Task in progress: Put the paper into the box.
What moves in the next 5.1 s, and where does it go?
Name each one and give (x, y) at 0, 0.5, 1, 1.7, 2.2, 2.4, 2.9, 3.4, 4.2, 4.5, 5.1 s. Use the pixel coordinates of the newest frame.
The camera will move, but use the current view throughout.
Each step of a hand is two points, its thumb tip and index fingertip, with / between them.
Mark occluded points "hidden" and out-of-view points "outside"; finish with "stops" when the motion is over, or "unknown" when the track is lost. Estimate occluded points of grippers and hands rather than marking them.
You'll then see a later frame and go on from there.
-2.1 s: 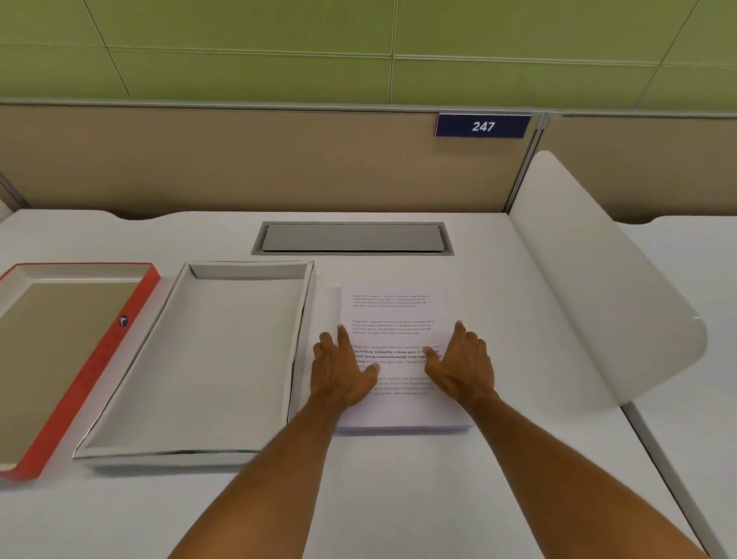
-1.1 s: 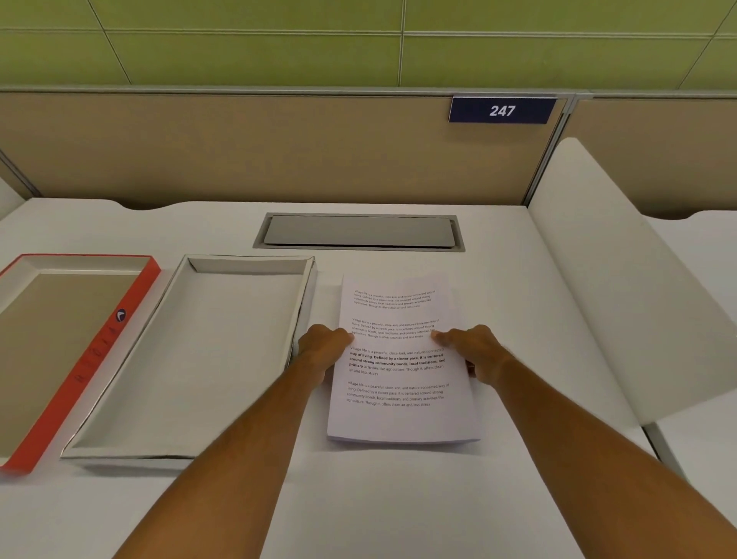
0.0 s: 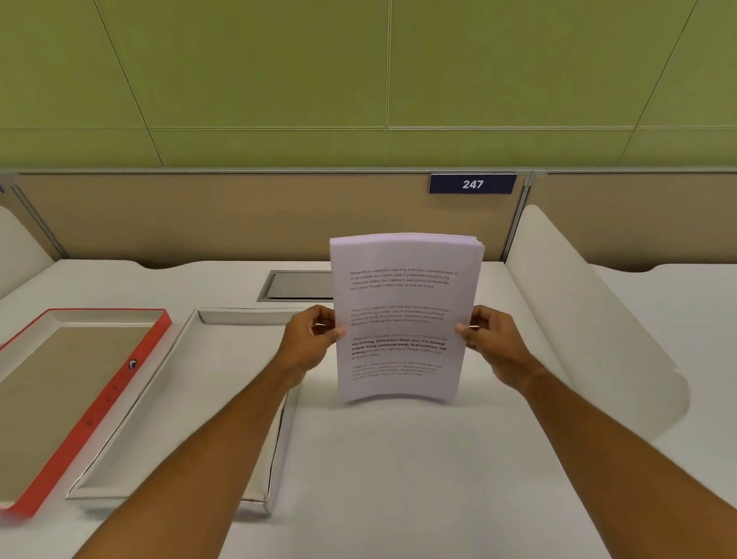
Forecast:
stack of printed paper: (402, 324) (400, 331) (400, 337) (401, 337) (400, 335) (400, 335) (396, 325) (316, 319) (226, 379) (223, 387) (222, 390)
left hand: (343, 329)/(338, 325) (341, 292)/(334, 282) (339, 235)/(345, 259) (341, 288)/(346, 283) (336, 321)/(332, 311) (336, 324)/(332, 311) (331, 315)/(325, 306) (245, 302)/(240, 297) (179, 359)/(167, 357) (185, 360)/(171, 360) (184, 339)/(188, 352)
right hand: (458, 328)/(454, 323) (456, 292)/(458, 295) (460, 234)/(462, 266) (456, 300)/(446, 281) (458, 326)/(457, 311) (457, 333)/(456, 320) (452, 319)/(450, 307) (376, 298)/(369, 289) (272, 357)/(281, 355) (270, 362)/(273, 360) (270, 365)/(273, 366)

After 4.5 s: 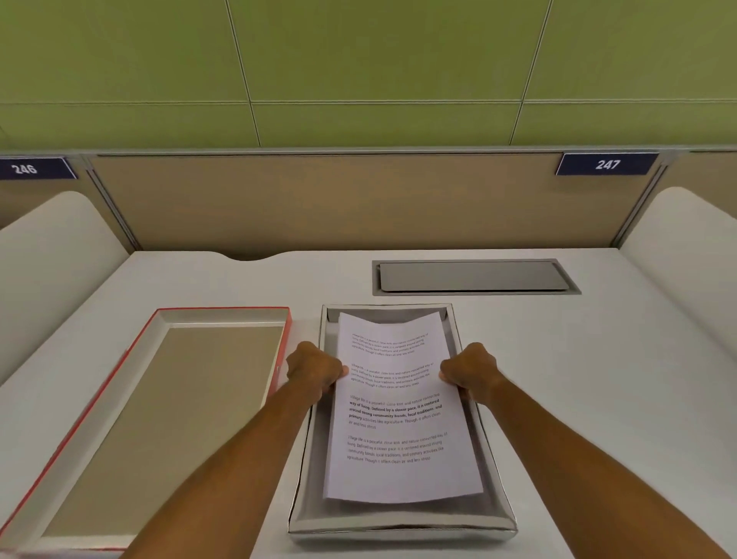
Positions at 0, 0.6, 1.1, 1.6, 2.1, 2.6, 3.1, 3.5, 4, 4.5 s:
left hand: (348, 368)/(331, 368) (345, 345)/(340, 359) (329, 305)/(330, 351) (347, 317)/(343, 349) (378, 490)/(339, 389) (358, 495)/(342, 400) (366, 495)/(342, 402) (358, 356)/(349, 377) (325, 331)/(337, 375) (321, 325)/(334, 362)
right hand: (442, 369)/(450, 366) (440, 371)/(442, 372) (430, 322)/(434, 341) (429, 321)/(433, 341) (415, 481)/(440, 392) (435, 508)/(432, 404) (433, 503)/(434, 400) (421, 364)/(422, 377) (441, 328)/(433, 352) (407, 287)/(416, 330)

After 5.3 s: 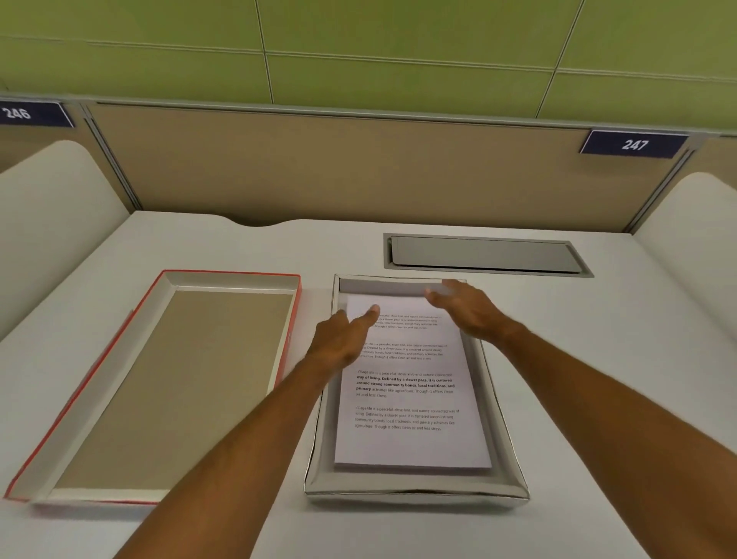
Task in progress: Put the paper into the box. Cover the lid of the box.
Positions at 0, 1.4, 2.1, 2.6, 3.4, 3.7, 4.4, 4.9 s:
red box lid: (193, 371) (193, 371) (176, 376) (209, 308) (309, 328) (368, 353) (412, 362) (410, 369)
left hand: (374, 305)/(347, 314) (281, 398)/(252, 336) (252, 375)/(244, 382) (100, 214)/(86, 226) (168, 308)/(188, 319) (259, 352)/(265, 358) (331, 360)/(323, 367) (330, 353)/(322, 359)
right hand: (427, 291)/(440, 286) (306, 403)/(360, 313) (295, 378)/(352, 312) (314, 324)/(319, 334) (410, 331)/(397, 328) (470, 349)/(456, 345) (506, 355)/(493, 351) (494, 352)/(494, 358)

